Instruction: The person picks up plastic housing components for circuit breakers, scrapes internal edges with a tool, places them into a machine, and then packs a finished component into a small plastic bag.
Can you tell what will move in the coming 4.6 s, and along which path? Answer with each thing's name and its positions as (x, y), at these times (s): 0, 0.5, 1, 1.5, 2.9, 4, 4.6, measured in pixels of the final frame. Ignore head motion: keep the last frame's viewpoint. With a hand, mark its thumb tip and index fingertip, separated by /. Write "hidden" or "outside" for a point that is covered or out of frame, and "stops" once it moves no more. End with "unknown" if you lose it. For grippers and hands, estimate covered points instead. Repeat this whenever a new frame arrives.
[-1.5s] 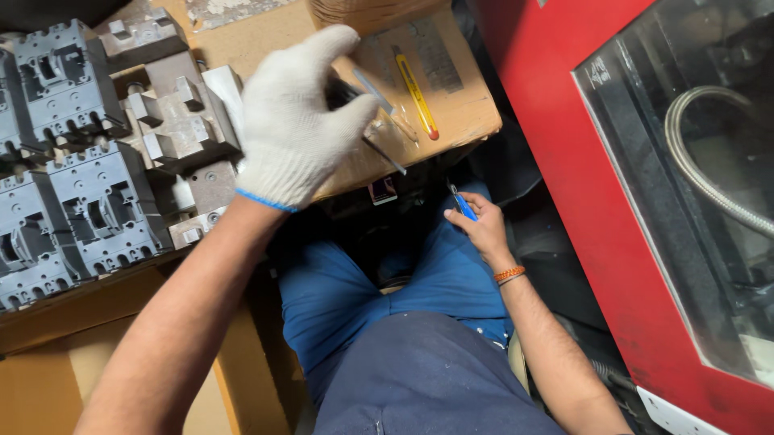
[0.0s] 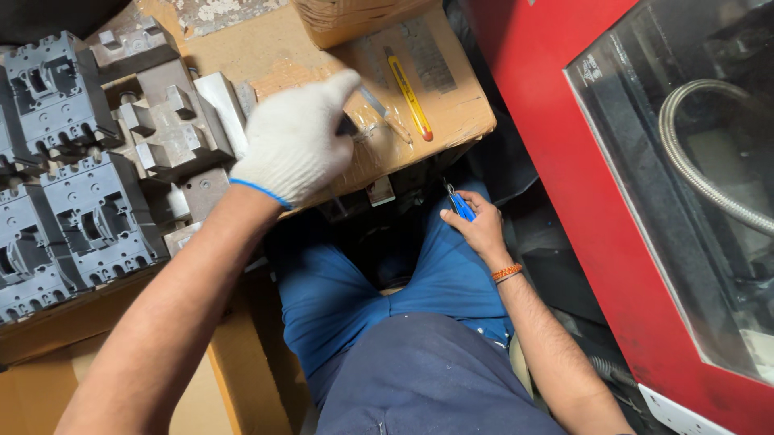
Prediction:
grey plastic breaker housing: (346, 124) (326, 131) (334, 108) (322, 98) (327, 105) (377, 233) (348, 263)
blue-handled cutting pliers: (460, 203) (459, 203) (444, 217) (372, 194) (483, 192) (457, 229) (461, 226)
left hand: (340, 137)/(351, 86) (322, 132)/(320, 85) (355, 113)/(322, 104) (350, 110)/(320, 121) (357, 120)/(320, 130) (387, 238)/(376, 209) (324, 254)/(328, 237)
right hand: (443, 213)/(456, 195) (442, 213)/(454, 196) (423, 229)/(435, 204) (357, 211)/(368, 161) (490, 171)/(472, 187) (459, 233)/(447, 213) (458, 231)/(449, 212)

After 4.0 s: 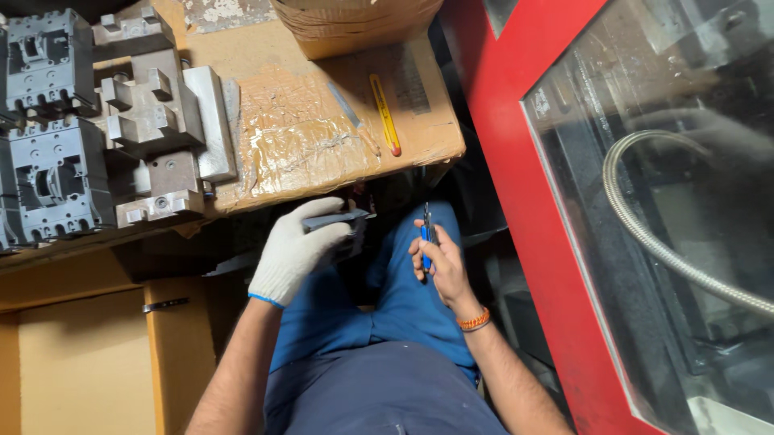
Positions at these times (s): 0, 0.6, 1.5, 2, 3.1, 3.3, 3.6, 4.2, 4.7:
grey plastic breaker housing: (337, 226) (312, 259) (287, 265) (288, 264) (287, 267) (287, 270) (282, 270) (307, 99) (311, 124)
blue-handled cutting pliers: (427, 242) (430, 239) (415, 232) (285, 153) (248, 103) stops
small wooden-handled file: (353, 118) (353, 118) (353, 118) (353, 118) (336, 92) (345, 159) (357, 254) (344, 249) (339, 252)
left hand: (344, 231)/(340, 204) (288, 245)/(296, 230) (253, 252)/(274, 240) (257, 253)/(277, 242) (254, 252)/(273, 242) (254, 256)/(271, 245) (244, 255)/(261, 234) (314, 124)/(308, 126) (346, 95)/(327, 102)
right hand: (424, 243)/(417, 222) (424, 240)/(419, 222) (394, 239)/(408, 215) (274, 166)/(269, 128) (351, 109)/(360, 114) (353, 155)/(361, 165) (362, 248)/(357, 251) (347, 247)/(350, 265) (341, 256)/(346, 271)

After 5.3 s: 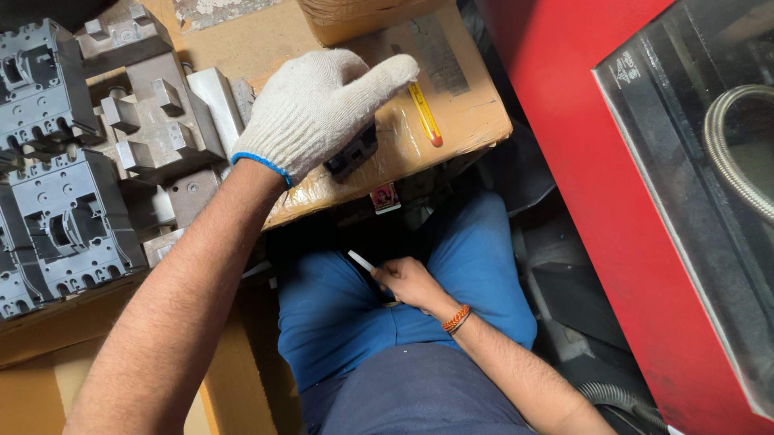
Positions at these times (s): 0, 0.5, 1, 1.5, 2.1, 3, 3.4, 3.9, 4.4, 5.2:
grey plastic breaker housing: (352, 147) (353, 153) (335, 171) (327, 174) (330, 176) (333, 165) (340, 162) (348, 155) (348, 153) (343, 144)
small wooden-handled file: (369, 267) (392, 226) (373, 188) (369, 189) (366, 190) (380, 243) (372, 261) stops
left hand: (410, 73)/(356, 105) (417, 111)/(359, 135) (409, 112)/(352, 137) (389, 122)/(350, 130) (388, 128)/(354, 130) (390, 129)/(356, 133) (395, 127)/(354, 130) (375, 128)/(360, 59) (323, 186)/(318, 161) (345, 164)/(347, 120)
right hand: (372, 271)/(384, 289) (402, 240)/(408, 264) (381, 196)/(391, 227) (377, 196)/(384, 226) (363, 172)/(367, 199) (390, 252)/(403, 277) (380, 268)/(389, 278) stops

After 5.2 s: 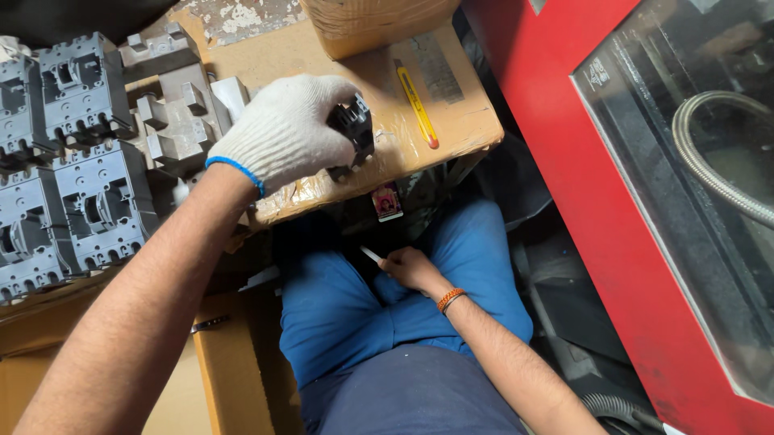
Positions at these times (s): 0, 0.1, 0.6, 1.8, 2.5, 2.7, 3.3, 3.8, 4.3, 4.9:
grey plastic breaker housing: (351, 130) (354, 148) (357, 149) (343, 157) (344, 162) (341, 163) (339, 162) (346, 162) (341, 206) (322, 278)
small wooden-handled file: (374, 256) (374, 257) (373, 253) (377, 171) (376, 170) (374, 176) (377, 175) (382, 254) (382, 255) (405, 248)
left hand: (351, 147)/(354, 110) (368, 148)/(343, 124) (397, 118)/(371, 119) (391, 116)/(362, 120) (393, 120)/(361, 121) (392, 126)/(359, 124) (400, 113)/(357, 124) (402, 121)/(364, 141) (352, 225)/(348, 197) (286, 269)/(300, 263)
right hand: (380, 262)/(389, 275) (381, 262)/(391, 276) (378, 262)/(393, 274) (381, 177)/(388, 205) (381, 180)/(382, 200) (366, 160)/(372, 189) (379, 184)/(387, 208) (389, 262)/(396, 282) (387, 263)/(394, 280) (404, 257)/(400, 267)

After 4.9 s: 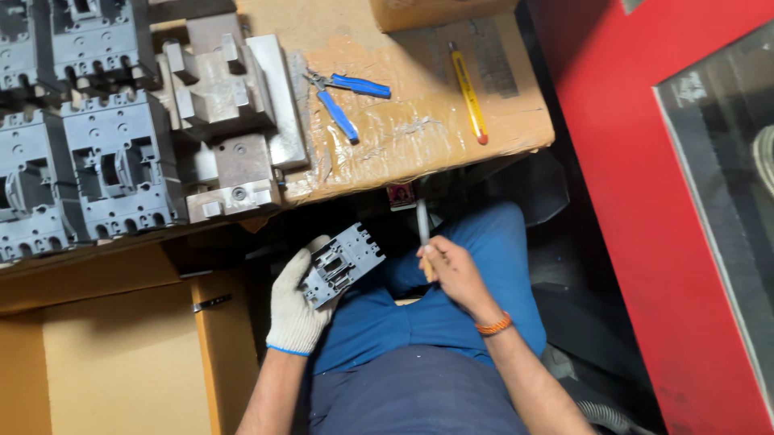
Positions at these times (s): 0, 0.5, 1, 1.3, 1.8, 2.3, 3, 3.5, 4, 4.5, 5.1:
grey plastic breaker housing: (341, 265) (342, 262) (342, 260) (344, 259) (347, 268) (393, 293) (343, 287) (334, 282) stops
small wooden-handled file: (424, 238) (461, 128) (422, 103) stops
yellow utility knife: (468, 94) (468, 94) (468, 94) (459, 68) (474, 227) (467, 274) (441, 295) (431, 301) (422, 295) (412, 293) (417, 300)
left hand: (303, 252)/(318, 247) (303, 255)/(319, 243) (304, 251)/(322, 239) (308, 251)/(326, 236) (306, 253)/(327, 237) (337, 279)/(374, 269) (358, 307)/(362, 261) (333, 290)/(336, 257) (326, 282)/(339, 254) stops
right hand: (425, 247)/(419, 258) (460, 147)/(463, 144) (434, 85)/(449, 86) (460, 74)/(472, 75) (472, 223)/(474, 216) (449, 281)/(444, 283) (425, 301)/(418, 297) (418, 297)/(410, 285) (408, 291)/(410, 280) (402, 291)/(404, 285) (402, 298)/(403, 287)

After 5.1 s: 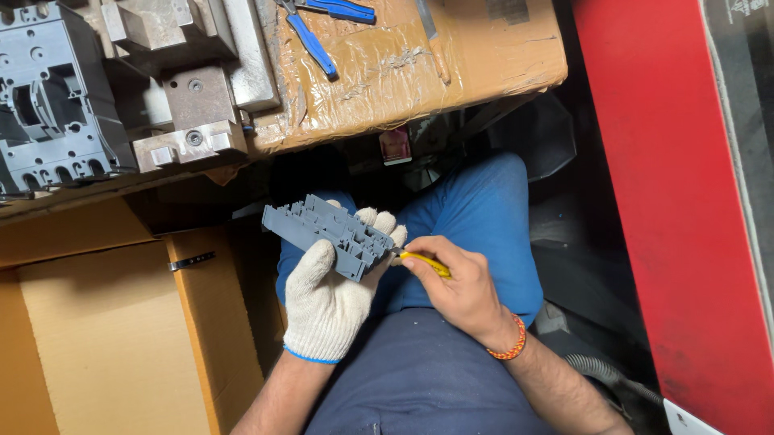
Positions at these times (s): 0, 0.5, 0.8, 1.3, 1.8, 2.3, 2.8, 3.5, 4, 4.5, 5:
grey plastic breaker housing: (329, 236) (330, 235) (328, 234) (334, 236) (340, 234) (342, 234) (334, 231) (376, 268) (411, 309) (412, 316) (415, 322)
yellow utility knife: (424, 262) (409, 256) (398, 269) (419, 279) (412, 277) (396, 288) (422, 275) (461, 254) (463, 249) (420, 274) (458, 200)
left hand: (322, 244)/(338, 208) (328, 242)/(338, 209) (326, 242)/(330, 205) (333, 239)/(340, 206) (346, 237)/(350, 208) (353, 245)/(350, 205) (353, 240)/(335, 201) (355, 252)/(392, 236) (412, 309)/(436, 291) (412, 319)/(436, 304) (419, 334)/(446, 315)
right hand: (407, 260)/(409, 248) (405, 254)/(407, 246) (395, 271)/(395, 261) (405, 277)/(402, 266) (396, 275)/(395, 264) (399, 288)/(393, 280) (406, 277)/(404, 268) (446, 255)/(439, 237) (457, 253)/(448, 232) (425, 279)/(412, 266) (459, 200)/(460, 184)

